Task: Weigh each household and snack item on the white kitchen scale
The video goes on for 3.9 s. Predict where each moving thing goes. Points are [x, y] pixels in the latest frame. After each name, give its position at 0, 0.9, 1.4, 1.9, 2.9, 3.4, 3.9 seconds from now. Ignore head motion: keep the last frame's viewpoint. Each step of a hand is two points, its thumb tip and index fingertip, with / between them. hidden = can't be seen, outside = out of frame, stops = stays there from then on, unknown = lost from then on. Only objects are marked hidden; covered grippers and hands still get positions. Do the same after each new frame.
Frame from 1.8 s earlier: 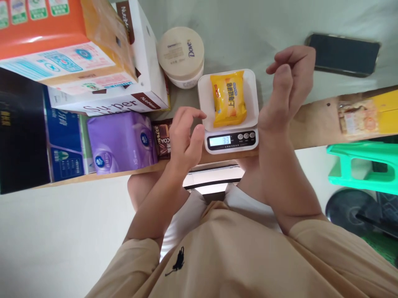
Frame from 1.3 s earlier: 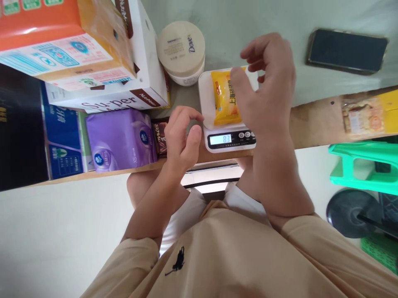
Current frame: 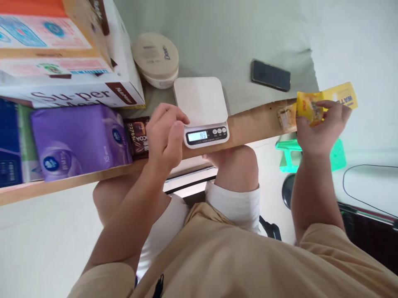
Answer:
yellow soap packet: [310, 108] [297, 117] stops
brown cocoa snack packet: [138, 137] [138, 137] [139, 145] [194, 101] [203, 101] [203, 101] [200, 97]
left hand: [179, 124]/[190, 129] [249, 186]/[243, 180] [262, 226]/[198, 204] unknown

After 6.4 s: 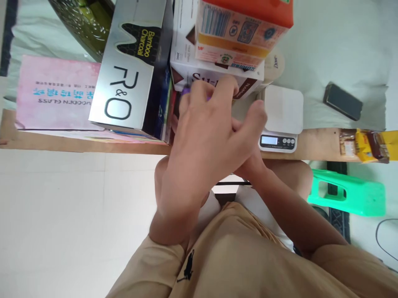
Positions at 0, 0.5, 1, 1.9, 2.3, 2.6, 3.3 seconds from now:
purple tissue pack: hidden [227, 115] [349, 115] [312, 96] [312, 96] [312, 96] [363, 109]
left hand: [256, 107]/[240, 102] [260, 128]/[247, 94] [385, 152]/[379, 108] [275, 102]/[265, 114] [281, 97]/[264, 109] [273, 110]/[271, 120] [366, 161]/[377, 124]

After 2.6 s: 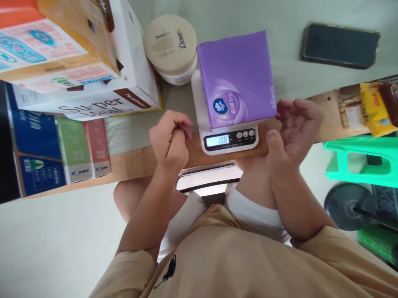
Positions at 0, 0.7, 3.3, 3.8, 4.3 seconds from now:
purple tissue pack: [237, 80] [316, 82] [372, 96] stops
orange soap multipack: [56, 41] hidden outside [129, 28] [246, 51]
left hand: [182, 120]/[194, 129] [314, 176]/[331, 109] unknown
right hand: [268, 135]/[290, 104] [331, 166]/[333, 121] unknown

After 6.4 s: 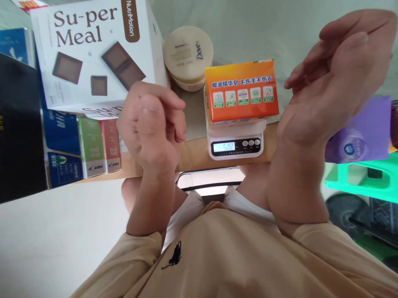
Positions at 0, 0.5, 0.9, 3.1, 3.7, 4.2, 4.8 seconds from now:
orange soap multipack: [242, 94] [242, 94] [234, 93] outside stops
round Dove jar: [188, 57] [188, 57] [188, 57] [188, 57] [185, 51] [189, 14] [236, 70]
left hand: [146, 86]/[175, 103] [186, 100]/[208, 109] [225, 119]/[224, 86] unknown
right hand: [362, 33]/[328, 38] [324, 52]/[309, 37] [221, 125]/[218, 85] outside [200, 76]/[198, 21] [207, 70]/outside [257, 35]/[256, 82]

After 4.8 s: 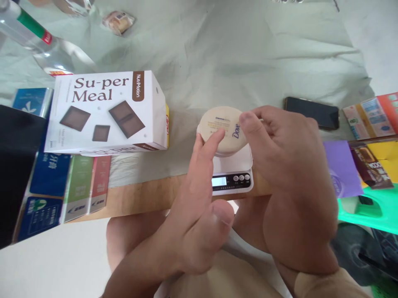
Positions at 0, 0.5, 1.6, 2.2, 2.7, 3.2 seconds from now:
round Dove jar: [223, 131] [227, 136] [227, 136] [227, 136] [224, 138] [260, 127]
left hand: [226, 212]/[223, 128] [191, 152]/[194, 127] [192, 152]/[190, 166] [189, 162]/[194, 169] [185, 162]/[194, 165] [184, 161]/[192, 163]
right hand: [236, 110]/[241, 134] [253, 101]/[249, 105] [262, 95]/[248, 106] [228, 131]/[230, 105] [220, 158]/[208, 119] [240, 150]/[257, 103]

